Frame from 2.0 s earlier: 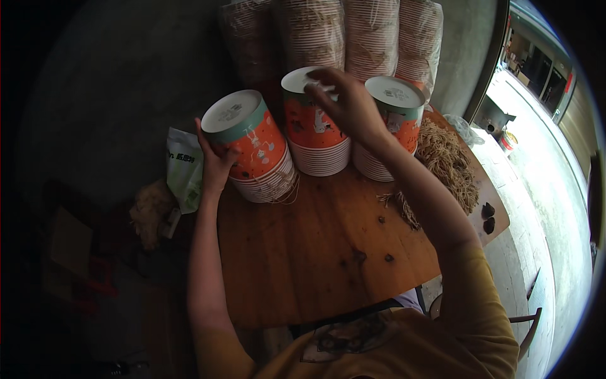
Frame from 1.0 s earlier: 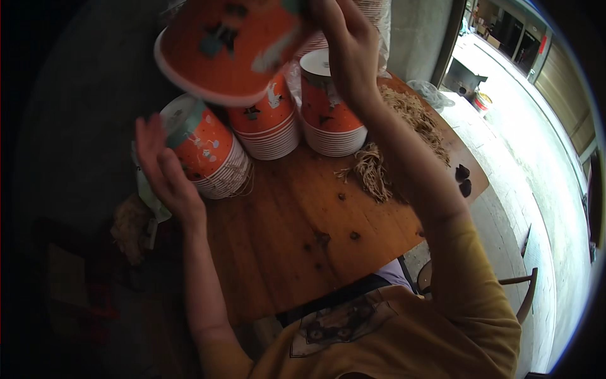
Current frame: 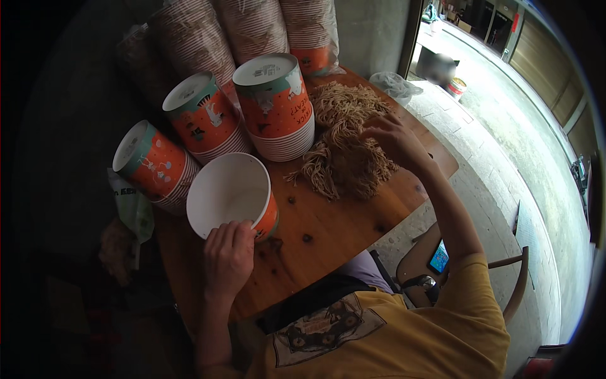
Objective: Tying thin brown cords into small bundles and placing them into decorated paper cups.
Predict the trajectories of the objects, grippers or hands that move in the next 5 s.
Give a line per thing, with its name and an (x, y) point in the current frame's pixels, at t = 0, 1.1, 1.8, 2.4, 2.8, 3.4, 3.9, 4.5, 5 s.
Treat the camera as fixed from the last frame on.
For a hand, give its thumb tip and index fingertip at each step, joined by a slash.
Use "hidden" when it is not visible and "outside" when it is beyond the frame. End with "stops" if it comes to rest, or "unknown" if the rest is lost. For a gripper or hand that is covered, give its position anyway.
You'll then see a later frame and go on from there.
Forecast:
orange decorated paper cup: (234, 197) (223, 201) (230, 180) (237, 178) (241, 187) (244, 194) stops
thin brown cord: hidden (298, 242) (300, 238) (334, 215) (268, 203) (270, 199) stops
left hand: (252, 231)/(249, 225) (217, 234)/(221, 209) (246, 197)/(255, 169) (226, 213)/(235, 199) (242, 208)/(247, 183) (248, 209)/(247, 179) stops
right hand: (377, 138)/(365, 136) (251, 289)/(245, 283) (267, 197)/(267, 198) (277, 197)/(272, 201) (275, 204)/(270, 199) (275, 201)/(276, 198) (276, 202)/(273, 202) (281, 195)/(279, 196) (277, 200)/(275, 197)

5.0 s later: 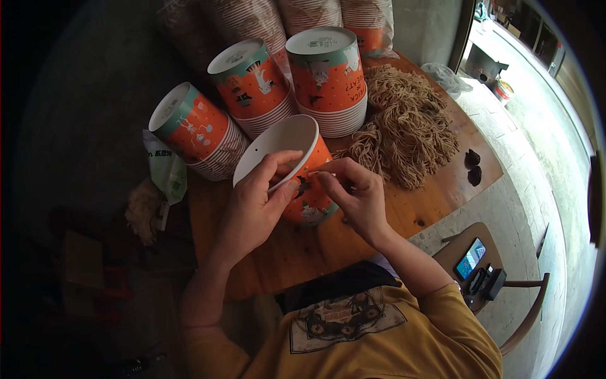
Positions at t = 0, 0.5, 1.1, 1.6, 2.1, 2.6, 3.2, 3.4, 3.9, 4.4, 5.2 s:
orange decorated paper cup: (289, 167) (287, 163) (288, 160) (286, 158) (284, 160) (283, 160) (280, 163) (280, 163) (278, 171) (281, 181) (289, 176)
thin brown cord: (314, 172) (306, 179) (305, 174) (299, 174) (300, 176) (302, 171) (373, 202) (373, 201) (321, 179) (319, 175) (334, 160)
left hand: (294, 184)/(297, 154) (303, 187)/(305, 169) (299, 176)/(295, 176) (293, 181)/(289, 177) (293, 184)/(291, 171) (293, 178)/(287, 169) (284, 177)/(286, 157) (286, 177)/(288, 157) (310, 176)/(316, 177) (305, 166)/(307, 165) (331, 162)/(336, 156)
right hand: (322, 177)/(320, 173) (313, 180)/(311, 183) (312, 175)/(307, 182) (307, 173)/(302, 178) (308, 173)/(306, 174) (312, 169)/(314, 172) (306, 171)/(311, 167) (307, 169)/(310, 166) (321, 187)/(326, 183) (347, 182)/(350, 175) (318, 148)/(313, 141)

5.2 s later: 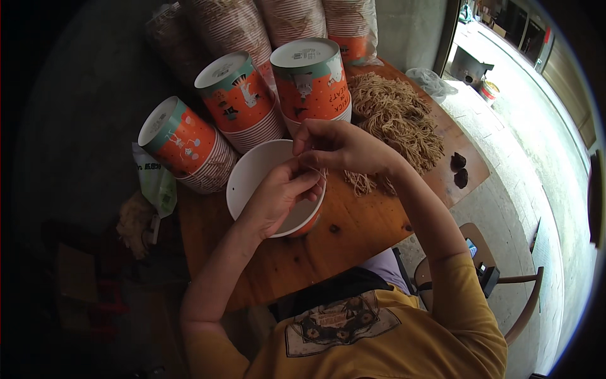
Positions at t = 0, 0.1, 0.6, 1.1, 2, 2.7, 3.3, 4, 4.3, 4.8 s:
left hand: (317, 173)/(322, 167) (318, 172)/(323, 168) (320, 168)/(325, 169) (316, 164)/(322, 163) (325, 171)/(328, 170) (313, 168)/(317, 167) (316, 180)/(319, 169) (316, 180)/(317, 159) (317, 180)/(315, 159) (307, 178)/(311, 160)
right hand: (304, 160)/(299, 153) (304, 160)/(298, 153) (326, 149)/(324, 144) (325, 177)/(332, 171) (334, 155)/(329, 165) (326, 169)/(324, 173) (330, 168)/(331, 159) (328, 186)/(326, 173) stops

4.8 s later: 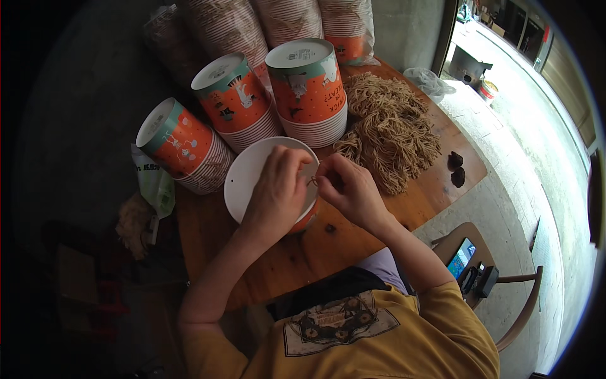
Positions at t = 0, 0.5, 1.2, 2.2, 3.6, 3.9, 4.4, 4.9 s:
left hand: (302, 177)/(306, 160) (308, 179)/(308, 174) (314, 179)/(314, 164) (314, 179)/(315, 168) (315, 183)/(314, 179) (315, 184)/(312, 178) (315, 183)/(311, 179) (310, 180)/(309, 177)
right hand: (320, 182)/(324, 174) (322, 181)/(324, 174) (326, 184)/(329, 179) (330, 178)/(326, 181) (327, 179)/(322, 182) (329, 181)/(324, 183) (326, 187)/(325, 182) (332, 182)/(332, 186)

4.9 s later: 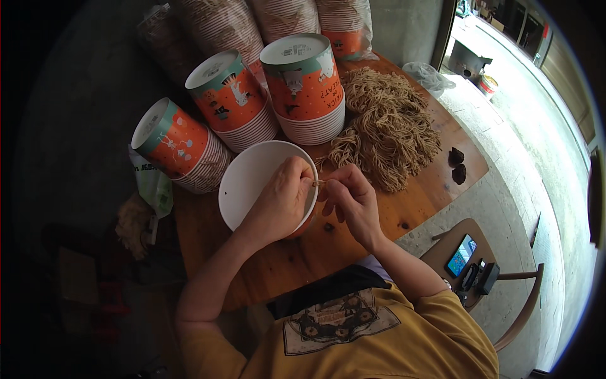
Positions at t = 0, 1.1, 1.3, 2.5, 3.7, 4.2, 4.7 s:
orange decorated paper cup: (269, 189) (269, 186) (270, 187) (273, 184) (270, 180) stops
thin brown cord: (318, 183) (320, 181) (321, 180) (326, 176) (320, 178) (310, 196) (299, 203)
left hand: (307, 179)/(306, 177) (313, 186)/(308, 179) (318, 189)/(312, 180) (319, 182)/(314, 177) (307, 178)/(300, 173) (288, 221)/(280, 216) (306, 217)/(309, 199)
right hand: (330, 181)/(329, 185) (331, 174)/(327, 180) (332, 170)/(328, 177) (326, 180)/(324, 166) (341, 181)/(339, 176) (329, 187)/(320, 182) (313, 214)/(306, 209)

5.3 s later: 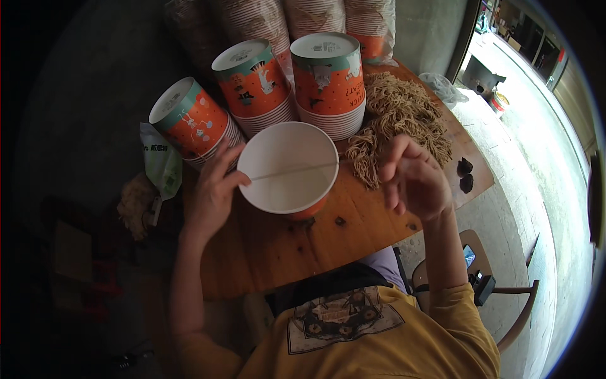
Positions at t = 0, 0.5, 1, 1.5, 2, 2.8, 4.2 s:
orange decorated paper cup: (288, 171) (273, 167) (286, 162) (286, 162) (286, 162) (279, 165) (288, 171)
thin brown cord: (317, 167) (320, 155) (320, 168) (285, 174) (312, 185) (324, 159) (298, 161)
left hand: (230, 180)/(241, 183) (225, 154)/(237, 145) (339, 211)/(344, 174) (351, 219)/(366, 203) (313, 195)/(311, 190) (301, 187)/(301, 164) (305, 189)/(312, 166)
right hand: (401, 160)/(390, 156) (410, 140)/(382, 129) (333, 206)/(333, 198) (337, 215)/(337, 213) (326, 216)/(320, 209) (368, 158)/(361, 156) (319, 181)/(325, 177)

